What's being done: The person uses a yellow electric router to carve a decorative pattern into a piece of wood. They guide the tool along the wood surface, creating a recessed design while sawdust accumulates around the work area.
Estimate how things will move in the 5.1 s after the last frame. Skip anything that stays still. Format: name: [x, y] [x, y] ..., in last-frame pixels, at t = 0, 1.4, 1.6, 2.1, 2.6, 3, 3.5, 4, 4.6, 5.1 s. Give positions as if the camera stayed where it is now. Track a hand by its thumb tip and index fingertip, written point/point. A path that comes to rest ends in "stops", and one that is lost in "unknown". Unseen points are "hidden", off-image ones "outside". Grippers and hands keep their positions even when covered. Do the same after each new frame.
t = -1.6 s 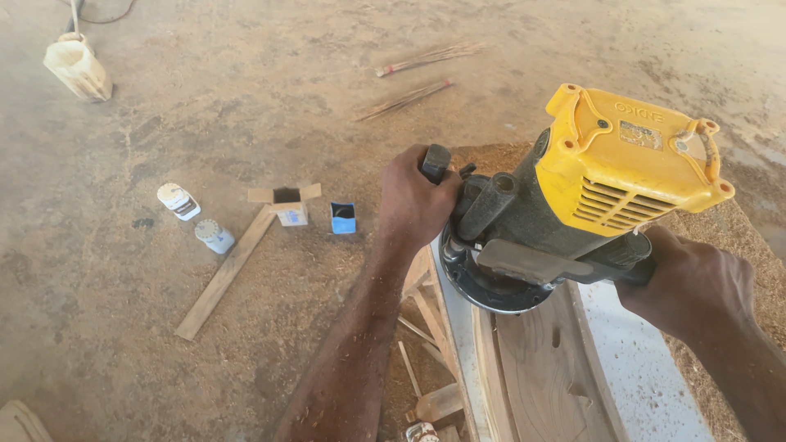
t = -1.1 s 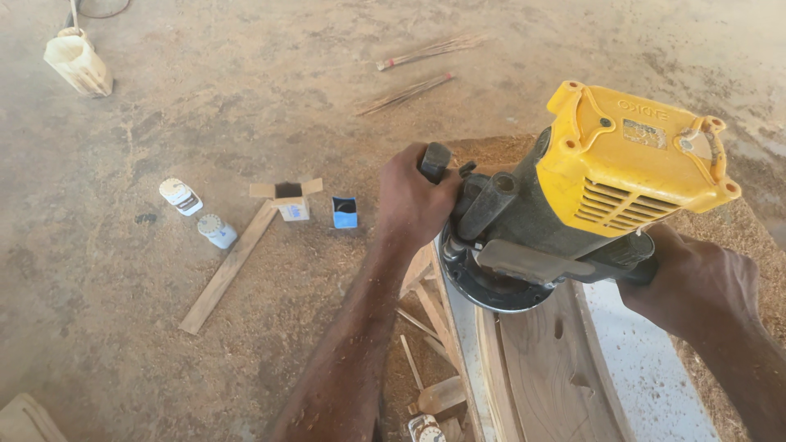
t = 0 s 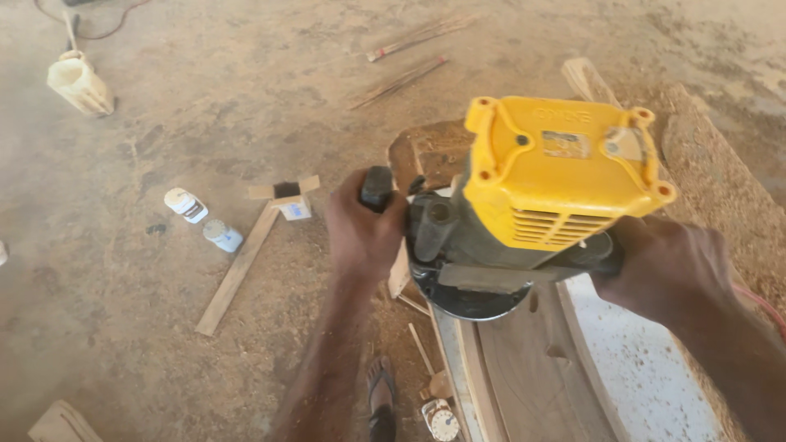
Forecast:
yellow and black electric router: [526, 204] [549, 205] [550, 204] [542, 205] [531, 206] [526, 207] [509, 198] [503, 177] [538, 181] [519, 184]
left hand: [393, 196]/[389, 197] [403, 192]/[394, 186] [403, 197]/[395, 195] [392, 199]/[384, 202] [385, 202]/[377, 208] [382, 205]/[373, 211] [380, 197]/[374, 196] [385, 177]/[380, 175] [395, 175]/[389, 172] [391, 183]/[386, 177]
right hand: [597, 263]/[607, 242] [611, 270]/[637, 258] [613, 275]/[636, 257] [612, 262]/[637, 262] [608, 261]/[638, 266] [607, 259]/[632, 261] [592, 253]/[610, 251] [583, 232]/[600, 215] [599, 236]/[610, 212] [590, 241]/[607, 218]

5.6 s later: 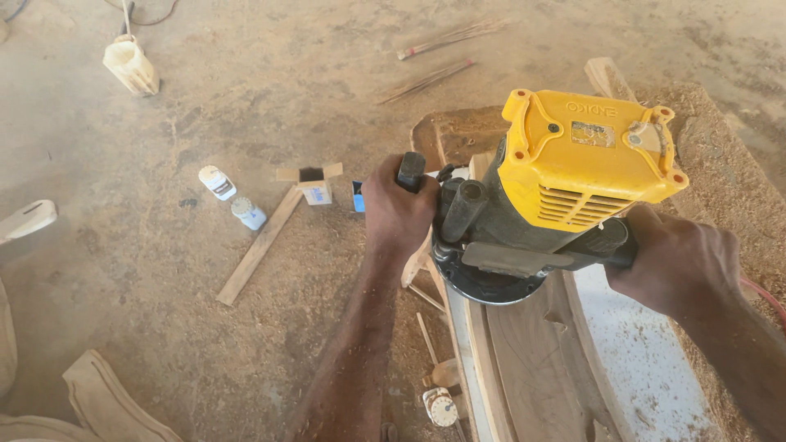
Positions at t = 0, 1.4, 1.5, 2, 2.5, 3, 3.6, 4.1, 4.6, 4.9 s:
yellow and black electric router: [548, 194] [529, 199] [531, 203] [562, 186] [556, 177] [574, 186] [586, 192] [555, 201] stops
left hand: [423, 178]/[415, 173] [417, 179]/[408, 175] [416, 183]/[407, 177] [434, 170]/[427, 166] [431, 160]/[422, 161] [445, 167]/[434, 165] [452, 166]/[444, 160] [415, 187]/[408, 183] [412, 195]/[406, 194] [416, 191]/[408, 186]
right hand: [611, 253]/[630, 236] [604, 263]/[620, 248] [608, 272]/[622, 254] [621, 250]/[641, 232] [616, 254]/[642, 245] [628, 267]/[654, 251] [635, 277]/[665, 255] [612, 265]/[635, 242] [613, 266]/[632, 242] [615, 276]/[640, 250]

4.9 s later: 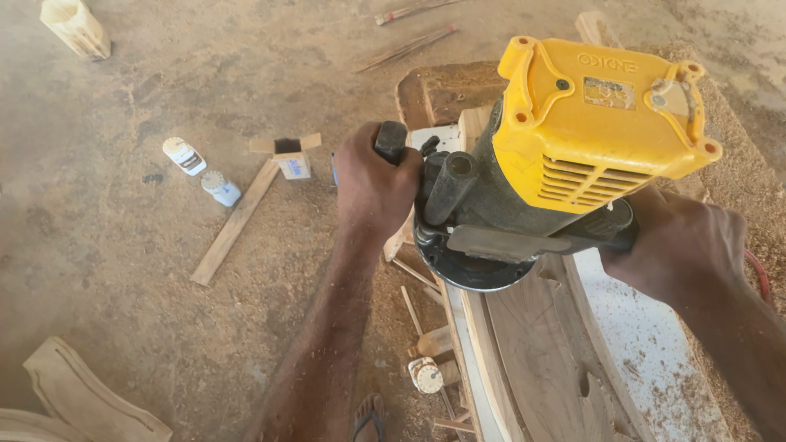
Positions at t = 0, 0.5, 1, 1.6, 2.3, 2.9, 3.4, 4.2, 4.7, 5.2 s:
yellow and black electric router: [549, 162] [552, 166] [560, 174] [560, 193] [555, 208] [551, 221] [570, 230] [591, 248] [604, 262] [620, 273]
left hand: [405, 150]/[397, 146] [414, 149]/[405, 143] [420, 155]/[411, 152] [405, 182]/[399, 183] [394, 213]/[384, 219] [389, 240]/[387, 241] [394, 248]/[390, 250] [409, 264]/[403, 268] [419, 277]/[411, 272] [428, 287]/[424, 292]
right hand: [604, 237]/[628, 211] [609, 252]/[639, 241] [615, 259]/[648, 249] [622, 262]/[641, 244] [626, 255]/[639, 214] [620, 261]/[635, 204] [624, 263]/[626, 218] [638, 281]/[627, 237] [650, 286]/[643, 253] [642, 295]/[636, 260]

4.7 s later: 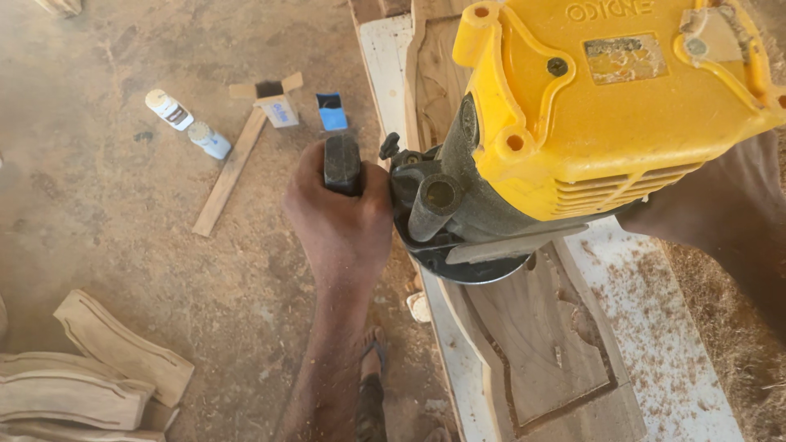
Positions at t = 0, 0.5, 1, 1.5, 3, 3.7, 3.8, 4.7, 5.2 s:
yellow and black electric router: [553, 138] [569, 146] [581, 147] [533, 130] [479, 119] [453, 129] [461, 138] [400, 120] [391, 121]
left hand: [362, 168]/[356, 166] [371, 178]/[368, 183] [374, 187]/[375, 195] [358, 168]/[356, 175] [337, 147]/[330, 161] [327, 146]/[324, 158] [332, 153]/[326, 164] [311, 120]/[294, 120] [309, 119]/[288, 123]
right hand: [611, 169]/[601, 131] [603, 179]/[594, 139] [645, 127]/[618, 121] [622, 175]/[647, 150] [585, 166]/[603, 150] [575, 173]/[584, 151] [576, 177]/[592, 155] [547, 169]/[553, 136] [537, 164]/[542, 128]

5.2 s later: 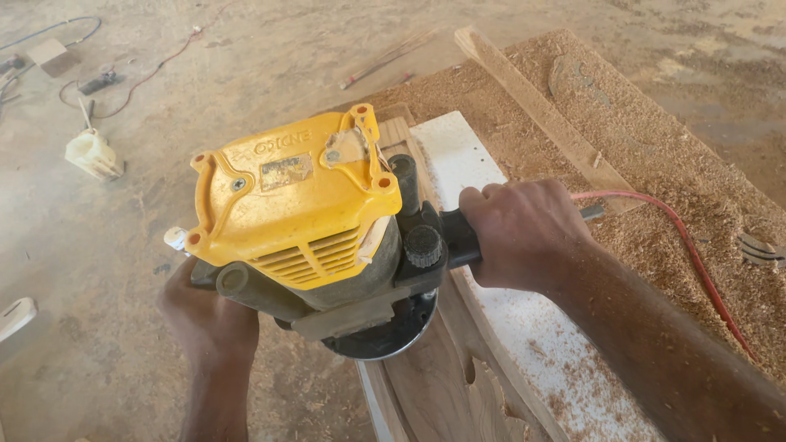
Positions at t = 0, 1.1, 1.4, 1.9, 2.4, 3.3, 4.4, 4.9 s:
yellow and black electric router: [329, 237] [336, 238] [340, 238] [338, 235] [339, 232] [336, 228] [350, 239] [357, 253]
left hand: [248, 248]/[238, 252] [253, 245]/[246, 240] [254, 244]/[247, 250] [253, 241]/[248, 251] [253, 240]/[249, 245] [254, 240]/[249, 242] [263, 242]/[254, 240] [268, 253]/[254, 247]
right hand: [484, 254]/[479, 220] [485, 255]/[483, 223] [488, 253]/[488, 227] [488, 252]/[485, 225] [489, 252]/[489, 225] [483, 251]/[487, 223] [500, 264]/[495, 233] [507, 270]/[497, 235]

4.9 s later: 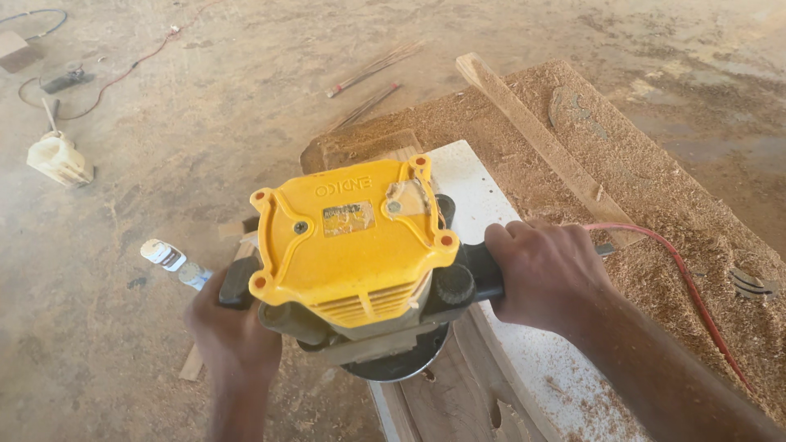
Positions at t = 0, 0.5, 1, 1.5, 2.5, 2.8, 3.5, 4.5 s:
yellow and black electric router: [366, 273] [364, 270] [363, 265] [354, 257] [342, 251] [343, 251] [339, 250] [336, 254]
left hand: [278, 275]/[260, 267] [270, 276]/[255, 271] [274, 274]/[257, 265] [264, 264]/[249, 269] [259, 264]/[247, 258] [263, 264]/[249, 261] [259, 263]/[248, 260] [258, 267]/[248, 254]
right hand: [510, 288]/[501, 254] [510, 286]/[502, 253] [507, 280]/[502, 251] [504, 281]/[499, 248] [492, 275]/[494, 249] [493, 275]/[493, 248] [491, 276]/[490, 248] [488, 281]/[482, 245]

